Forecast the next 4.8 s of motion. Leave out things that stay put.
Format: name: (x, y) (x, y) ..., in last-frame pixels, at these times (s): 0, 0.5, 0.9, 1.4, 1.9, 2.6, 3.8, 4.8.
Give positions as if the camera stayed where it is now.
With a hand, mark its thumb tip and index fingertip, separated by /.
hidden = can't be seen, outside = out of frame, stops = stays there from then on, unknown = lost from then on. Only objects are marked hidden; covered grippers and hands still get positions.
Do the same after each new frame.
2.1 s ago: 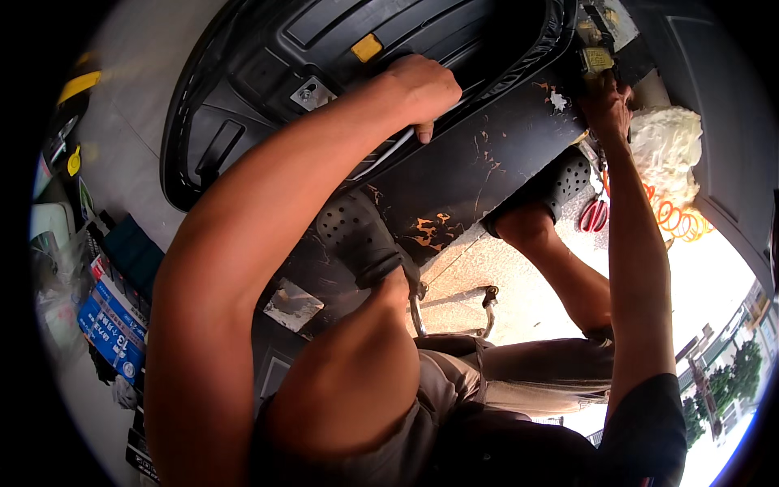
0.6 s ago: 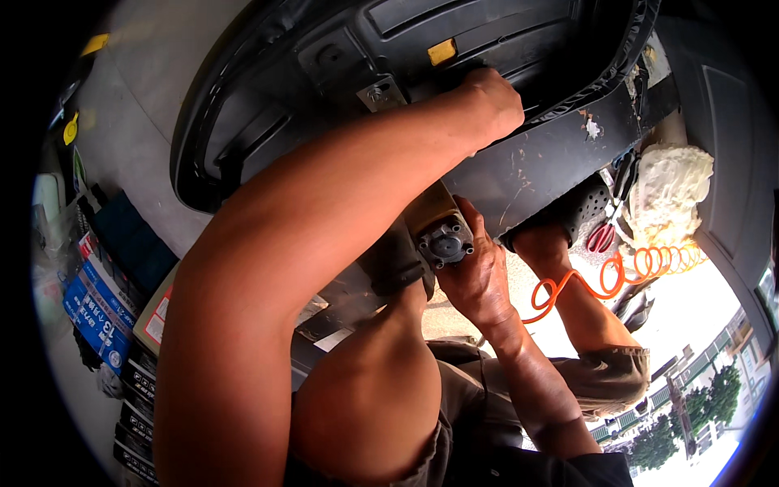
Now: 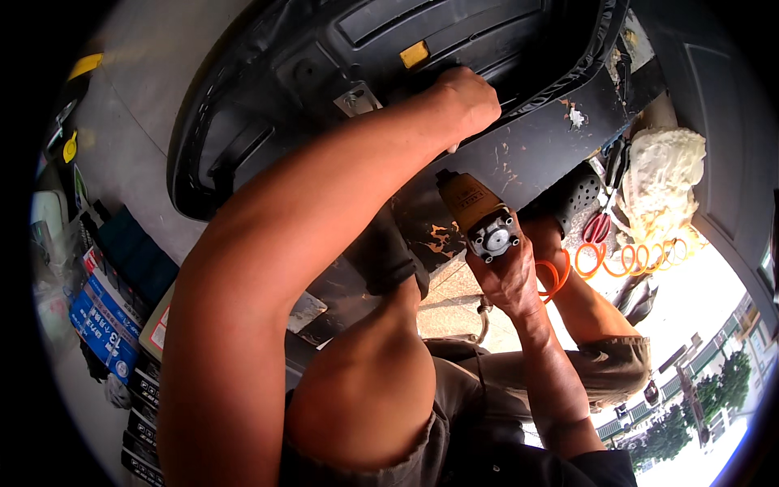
yellow pneumatic staple gun: (480, 219) (424, 231) (425, 227) (415, 221) (463, 211) (460, 187) (472, 154) (517, 189)
left hand: (451, 124)/(446, 125) (457, 122)/(447, 127) (460, 120)/(450, 125) (456, 121)/(448, 126) (454, 122)/(448, 126) (462, 117)/(452, 123) (463, 113)/(467, 106) (493, 129)/(477, 100)
right hand: (468, 245)/(481, 208) (421, 247)/(445, 197) (423, 247)/(444, 197) (419, 240)/(439, 194) (456, 242)/(473, 188) (450, 220)/(464, 174) (465, 188)/(470, 170) (509, 219)/(525, 173)

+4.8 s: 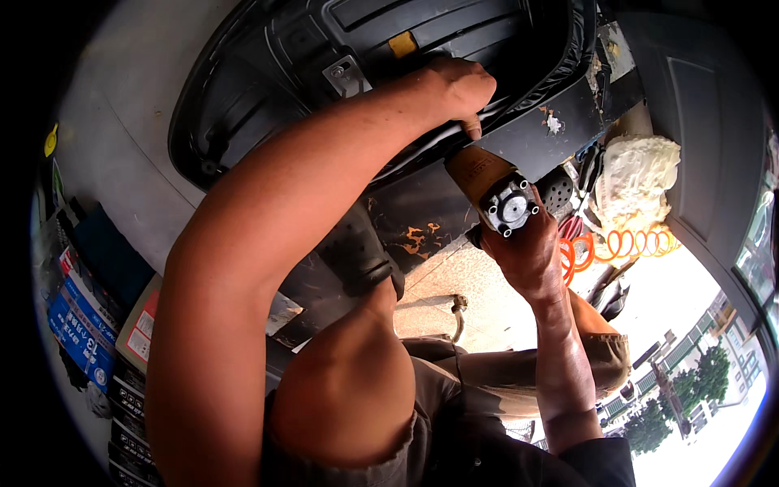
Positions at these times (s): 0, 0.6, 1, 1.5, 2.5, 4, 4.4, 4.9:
black scooter seat: (389, 63) (403, 68) (405, 68) (403, 67) (400, 70) (405, 81) (404, 92) (410, 76)
yellow pneumatic staple gun: (494, 192) (502, 164) (504, 158) (502, 151) (539, 164) (512, 151) stops
left hand: (472, 133)/(458, 105) (486, 103)/(485, 101) (486, 105)/(487, 102) (498, 105)/(492, 94) (470, 134)/(470, 116) (446, 163)/(461, 141) stops
right hand: (487, 221)/(502, 177) (495, 194)/(506, 174) (493, 188)/(504, 169) (490, 188)/(497, 171) (527, 192)/(534, 176) (506, 181)/(509, 161) (502, 170)/(506, 152) (497, 172)/(503, 155)

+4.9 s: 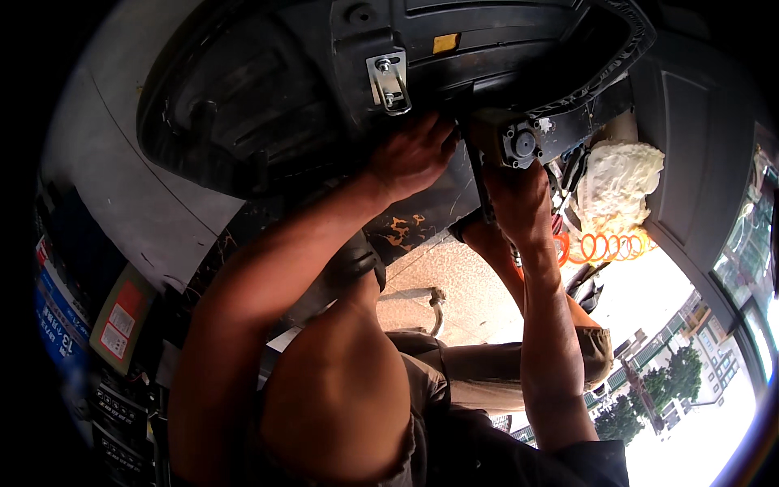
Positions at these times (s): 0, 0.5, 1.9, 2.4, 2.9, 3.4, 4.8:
black scooter seat: (408, 63) (406, 58) (394, 48) (400, 50) (394, 33) (401, 23) (385, 52)
yellow pneumatic staple gun: (505, 141) (514, 145) (491, 131) (464, 127) (590, 169) (554, 121) hidden
left hand: (438, 149)/(451, 132) (437, 147)/(451, 130) (416, 148)/(429, 130) (413, 160)/(420, 144) (423, 140)/(431, 116) (453, 116)/(460, 90) (435, 136)/(437, 108)
right hand: (491, 166)/(497, 149) (498, 162)/(504, 151) (482, 164)/(489, 146) (460, 159)/(471, 147) (568, 192)/(571, 181) (549, 143)/(562, 114) (508, 151)/(502, 126)

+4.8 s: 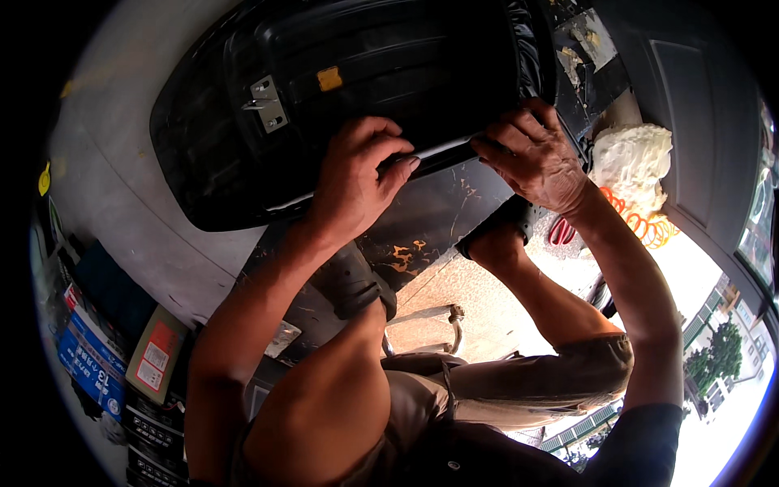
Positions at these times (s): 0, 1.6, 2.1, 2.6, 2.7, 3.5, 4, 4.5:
black scooter seat: (347, 91) (339, 79) (329, 100) (337, 86) (340, 85) (341, 96) (335, 105) (336, 110)
yellow pneumatic staple gun: hidden (554, 144) (554, 144) (554, 144) (554, 144) (542, 130) (493, 117) (476, 106)
left hand: (412, 166)/(408, 138) (449, 86)/(480, 41) (441, 95)/(475, 40) (442, 75)/(485, 43) (447, 72)/(486, 44) (470, 77)/(496, 54) (473, 79)/(500, 56) (479, 77)/(505, 58)
right hand: (494, 166)/(481, 143) (478, 53)/(478, 35) (478, 67)/(480, 35) (481, 69)/(512, 39) (482, 71)/(512, 47) (541, 163)/(562, 121) (496, 161)/(501, 135) (501, 149)/(507, 127)

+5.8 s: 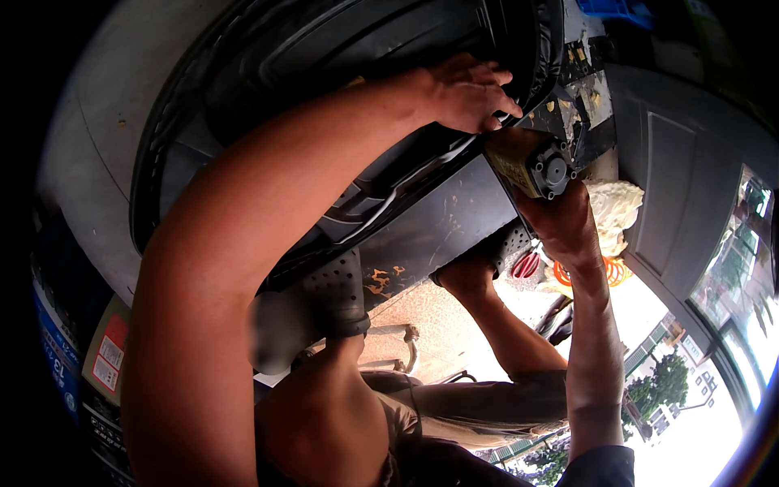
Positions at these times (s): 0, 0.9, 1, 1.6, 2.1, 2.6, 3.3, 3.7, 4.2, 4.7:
black scooter seat: (347, 110) (350, 91) (345, 93) (351, 83) (346, 87) (362, 83) (370, 78) (363, 76) (314, 90) (306, 94)
yellow pneumatic staple gun: (529, 163) (550, 148) (548, 148) (573, 149) (573, 139) (551, 131) (536, 170) (538, 179) stops
left hand: (491, 120)/(518, 110) (482, 133)/(512, 109) (481, 128)/(515, 107) (475, 122)/(511, 104) (476, 121)/(511, 97) (476, 122)/(510, 107) (448, 162)/(460, 107) (420, 174)/(448, 134) (292, 216)/(300, 188) (392, 204)/(395, 185)
right hand: (520, 189)/(524, 166) (544, 176)/(544, 151) (543, 175)/(540, 149) (548, 177)/(549, 159) (559, 165)/(558, 139) (549, 158)/(549, 135) (525, 191)/(551, 155) (517, 83)/(563, 71) (492, 175)/(495, 153) (472, 175)/(465, 169)

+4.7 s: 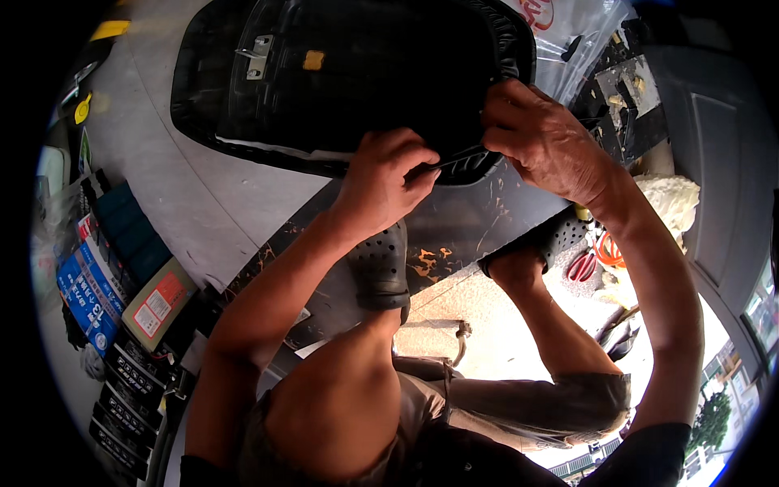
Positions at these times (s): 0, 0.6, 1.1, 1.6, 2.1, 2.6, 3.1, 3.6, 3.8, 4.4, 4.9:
black scooter seat: (351, 75) (372, 89) (378, 93) (382, 91) (408, 103) (393, 106) (384, 107) (370, 113) (383, 109) stops
yellow pneumatic staple gun: (589, 134) (589, 134) (589, 134) (589, 134) (589, 134) (576, 153) (568, 203) (545, 179) (551, 179) (576, 172) (570, 166)
left hand: (433, 176)/(434, 157) (445, 210)/(456, 192) (449, 205)/(450, 191) (482, 181)/(465, 168) (534, 108)/(550, 50) (534, 114)/(534, 64) (532, 116)/(531, 69) (531, 119)/(535, 76) (536, 121)/(547, 81) (537, 121)/(550, 78) (537, 124)/(548, 88)
right hand: (507, 148)/(497, 138) (509, 207)/(497, 188) (502, 210)/(490, 193) (521, 194)/(508, 170) (545, 121)/(531, 96) (566, 188)/(600, 148) (550, 238)/(566, 205) (533, 218)/(537, 195) (534, 210)/(545, 184) (556, 209)/(554, 182) (555, 200)/(561, 186)

